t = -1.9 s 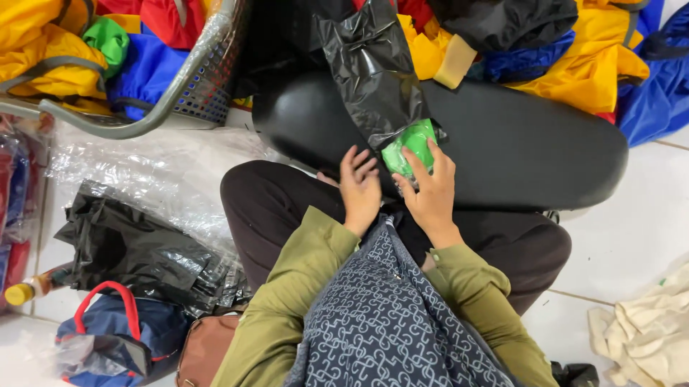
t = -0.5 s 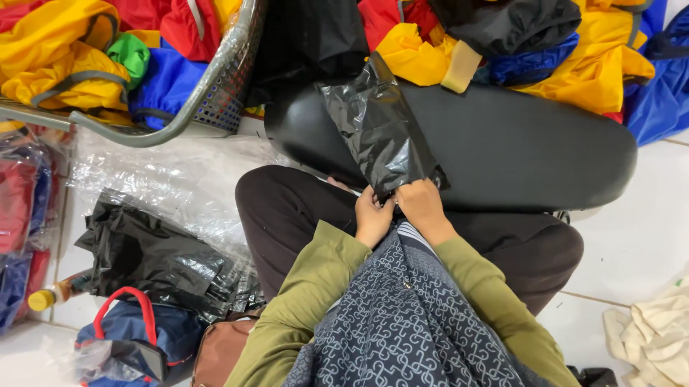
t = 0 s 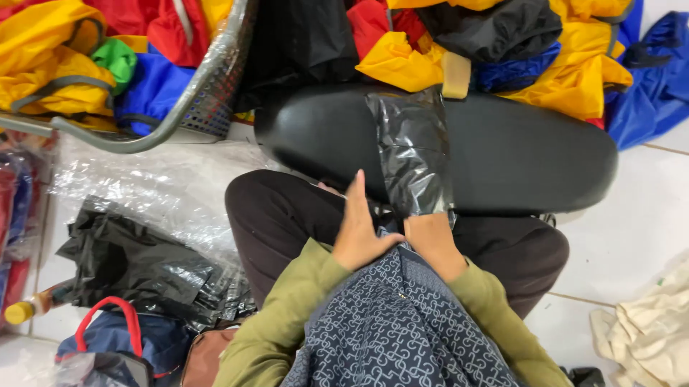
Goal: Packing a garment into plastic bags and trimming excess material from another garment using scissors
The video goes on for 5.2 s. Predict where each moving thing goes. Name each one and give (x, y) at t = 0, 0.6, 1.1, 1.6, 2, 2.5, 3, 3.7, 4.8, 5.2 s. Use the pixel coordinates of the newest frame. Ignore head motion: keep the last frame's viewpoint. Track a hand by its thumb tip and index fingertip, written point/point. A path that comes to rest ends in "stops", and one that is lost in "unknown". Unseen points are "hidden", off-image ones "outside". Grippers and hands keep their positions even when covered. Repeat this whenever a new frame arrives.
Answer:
black plastic mailer bag: (412, 151) (411, 162) (401, 145) (395, 144) (394, 137) (392, 125) (392, 119) (393, 123) (385, 135) (413, 163)
left hand: (403, 237)/(359, 171) (393, 198)/(419, 196) (371, 172)/(379, 153) (370, 152)/(367, 149) (416, 147)/(419, 112) (409, 142)/(411, 108) (411, 141)/(409, 104) (395, 127)/(394, 92) (391, 128)/(384, 95) (184, 247)/(162, 240)
right hand: (397, 227)/(394, 216) (443, 200)/(422, 188) (440, 168)/(433, 171) (427, 149)/(430, 158) (417, 130)/(422, 150) (381, 152)/(385, 107) (386, 144)/(396, 100) (401, 130)/(407, 95) (394, 125)/(396, 97) (417, 158)/(447, 137)

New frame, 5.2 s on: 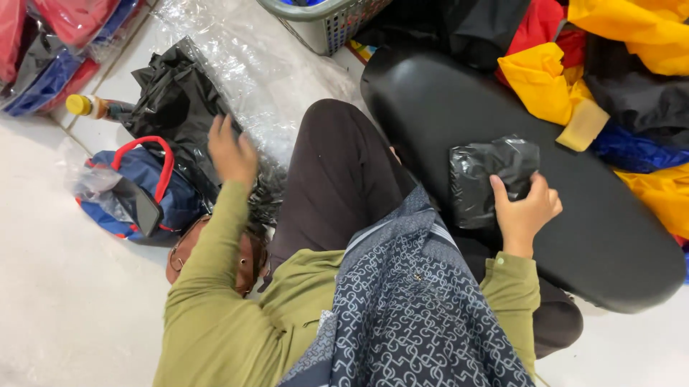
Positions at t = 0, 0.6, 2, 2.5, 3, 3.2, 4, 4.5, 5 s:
black plastic mailer bag: (492, 181) (504, 184) (512, 254) outside outside outside stops
yellow garment with gray trim: hidden hidden hidden hidden outside outside outside outside (573, 66)
left hand: (241, 135)/(228, 117) (224, 153)/(229, 144) (485, 223)/(494, 210) (506, 252)/(530, 235) (505, 230)/(525, 217) (504, 162)/(522, 143) (493, 75)/(487, 76) (533, 111)/(544, 47) (470, 51)/(452, 34)
right hand: (493, 179)/(531, 177) (515, 181)/(527, 196) (500, 285)/(564, 275) outside unknown

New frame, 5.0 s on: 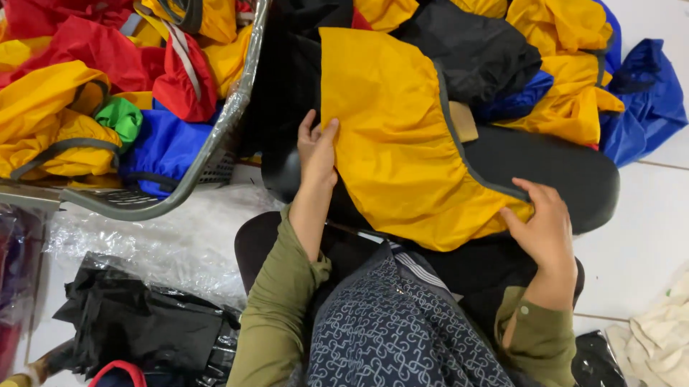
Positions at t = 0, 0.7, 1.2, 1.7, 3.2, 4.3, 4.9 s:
yellow garment with gray trim: (398, 145) (387, 145) (377, 162) (498, 186) (498, 205) (483, 219) (511, 212)
roll of tan tape: (463, 121) (444, 161) (419, 225) (550, 272) (569, 322) hidden hidden
left hand: (333, 119)/(312, 110) (400, 153)/(407, 139) (387, 159)/(372, 122) (343, 156)/(291, 125) (362, 143)/(358, 124) (359, 160)/(363, 117) (427, 164)/(437, 152)
right hand: (502, 207)/(511, 177) (429, 163)/(446, 143) (417, 242)/(413, 216) (565, 231)/(562, 220) (573, 321)/(576, 318) (564, 249)/(568, 242) (562, 254)/(560, 245)

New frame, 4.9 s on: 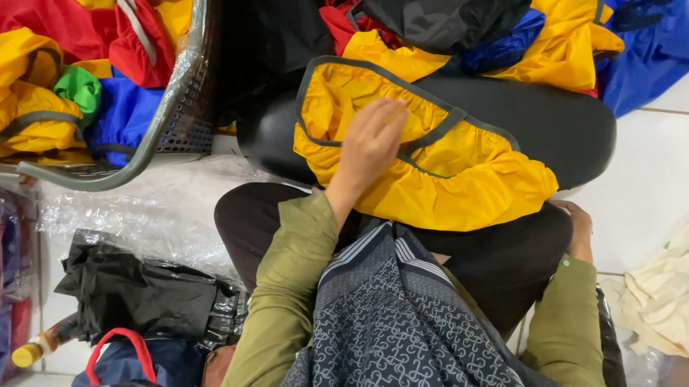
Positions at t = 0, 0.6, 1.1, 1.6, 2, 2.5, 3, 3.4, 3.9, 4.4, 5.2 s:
yellow garment with gray trim: (420, 156) (415, 159) (371, 138) (370, 149) (375, 131) (381, 123) (384, 121) (384, 124) (388, 124) stops
black-handled scissors: hidden hidden (630, 196) (490, 98) (487, 157) (441, 154) (440, 160) (439, 161) (475, 170) (441, 168) (437, 169)
left hand: (394, 122)/(403, 109) (449, 136)/(442, 127) (416, 138)/(417, 127) (419, 135)/(402, 100) (424, 144)/(414, 122) (423, 148)/(415, 130) (420, 153)/(418, 132) (413, 155)/(416, 133) (420, 155)/(411, 136) (416, 156)/(417, 138) (415, 155)/(417, 137)
right hand: (553, 213)/(551, 204) (554, 213)/(556, 211) (616, 219)/(610, 224) (507, 123)/(486, 143) (458, 173)/(486, 141) (450, 152)/(473, 157) (445, 171)/(470, 160) (443, 174)/(470, 163) (454, 186)/(481, 162) (437, 183)/(472, 166) (434, 182)/(466, 167)

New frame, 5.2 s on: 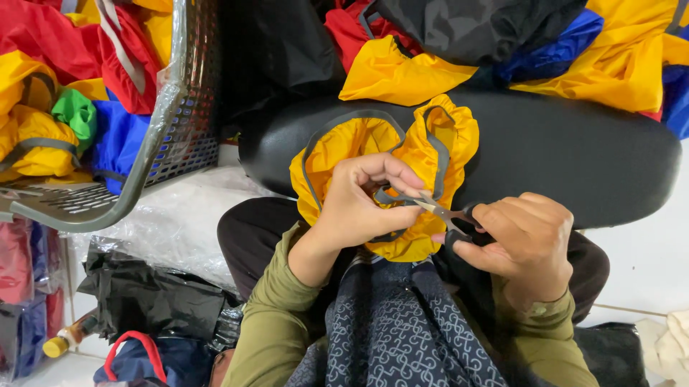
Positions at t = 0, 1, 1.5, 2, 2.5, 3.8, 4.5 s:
yellow garment with gray trim: (388, 175) (377, 184) (392, 193) (408, 192) (414, 176) (397, 155) (390, 160)
black-handled scissors: (446, 215) (447, 153) (496, 161) (545, 165) (560, 127) (450, 164) (442, 170)
left hand: (417, 207)/(420, 188) (376, 184)/(386, 172) (383, 164)/(381, 148) (394, 176)/(390, 154) (353, 119)/(343, 108) (424, 156)/(423, 149) (424, 160)/(432, 152)
right hand: (439, 236)/(479, 219) (423, 146)/(439, 129) (450, 162)/(477, 147) (501, 152)/(531, 149) (524, 120)/(554, 116) (450, 182)/(466, 160) (441, 186)/(455, 165)

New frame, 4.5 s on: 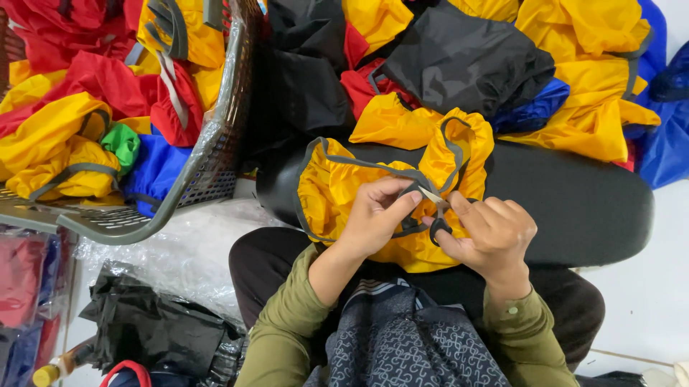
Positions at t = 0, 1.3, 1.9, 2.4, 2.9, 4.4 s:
yellow garment with gray trim: (396, 193) (392, 243) (391, 247) (519, 268) (426, 268) (367, 227)
black-handled scissors: (441, 204) (480, 254) (503, 214) (485, 225) (465, 238) (497, 251)
left hand: (425, 194)/(432, 188) (441, 238)/(440, 214) (362, 178)/(359, 177) (474, 367)/(482, 358) (443, 254)/(451, 206) (423, 236)/(458, 216)
right hand: (441, 218)/(453, 200) (461, 238)/(477, 228) (473, 214)/(494, 190) (675, 200)/outside (424, 230)/(455, 214) (432, 259)/(462, 232)

